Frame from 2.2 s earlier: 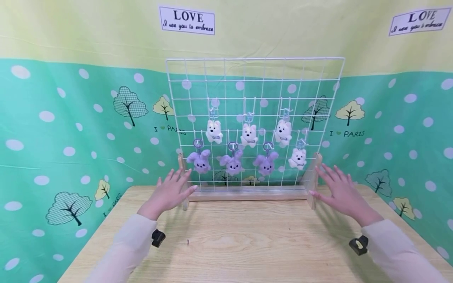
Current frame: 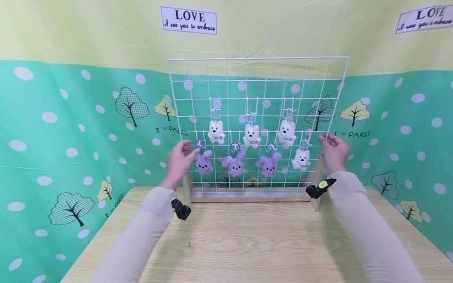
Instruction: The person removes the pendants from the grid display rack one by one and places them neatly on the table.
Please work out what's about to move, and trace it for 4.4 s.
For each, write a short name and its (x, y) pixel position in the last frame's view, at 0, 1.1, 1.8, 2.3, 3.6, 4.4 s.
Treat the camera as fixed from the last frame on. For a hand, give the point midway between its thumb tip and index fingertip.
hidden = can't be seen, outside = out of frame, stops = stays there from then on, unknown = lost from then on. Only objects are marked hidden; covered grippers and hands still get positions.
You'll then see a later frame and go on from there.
purple plush bunny pendant: (203, 164) (209, 164) (209, 163) (207, 164) (198, 166) (201, 185)
left hand: (190, 145) (197, 149) (198, 149) (199, 149) (191, 148) (193, 170)

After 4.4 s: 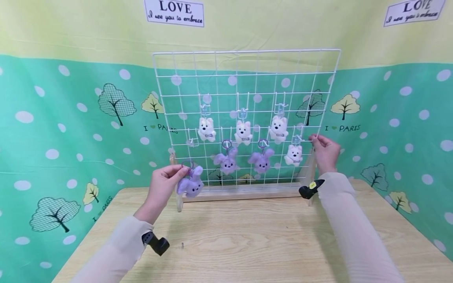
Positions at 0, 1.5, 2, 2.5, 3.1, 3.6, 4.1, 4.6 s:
purple plush bunny pendant: (192, 185) (200, 246) (203, 239) (204, 234) (203, 227) stops
left hand: (183, 169) (193, 233) (199, 224) (199, 215) (198, 211) (196, 209) stops

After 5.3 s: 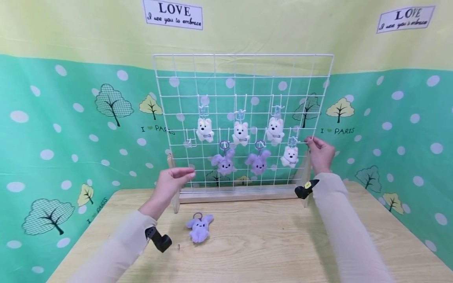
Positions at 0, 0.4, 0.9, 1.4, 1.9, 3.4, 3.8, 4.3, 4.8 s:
white plush bear pendant: (205, 130) (205, 130) (205, 130) (205, 130) (206, 130) (202, 129) (202, 131) (202, 138) (207, 162)
left hand: (190, 173) (189, 144) (194, 119) (199, 110) (200, 109) (195, 104) (195, 106) (196, 112) (202, 138)

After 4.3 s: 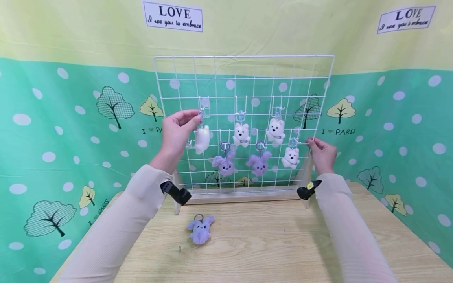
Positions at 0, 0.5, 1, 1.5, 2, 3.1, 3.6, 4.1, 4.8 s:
white plush bear pendant: (202, 140) (208, 163) (212, 188) (214, 216) (215, 235) (228, 232) (226, 230) stops
left hand: (196, 113) (203, 140) (205, 168) (208, 199) (211, 218) (224, 213) (221, 209) (222, 210) (222, 204)

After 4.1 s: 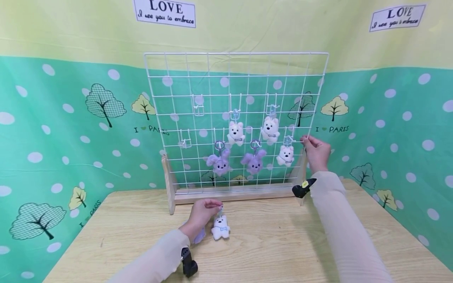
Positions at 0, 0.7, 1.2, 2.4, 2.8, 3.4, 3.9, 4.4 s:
left hand: (217, 209) (217, 203) (210, 168) (212, 143) stops

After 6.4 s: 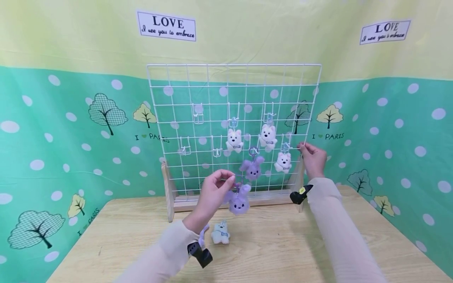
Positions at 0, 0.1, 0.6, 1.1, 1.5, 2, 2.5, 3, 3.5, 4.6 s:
purple plush bunny pendant: (239, 201) (239, 205) (244, 226) (245, 241) (247, 239) (245, 235) (245, 233) (244, 231) stops
left hand: (231, 179) (233, 184) (239, 206) (241, 221) (242, 219) (242, 213) (240, 209) (239, 208) (238, 209) (235, 212)

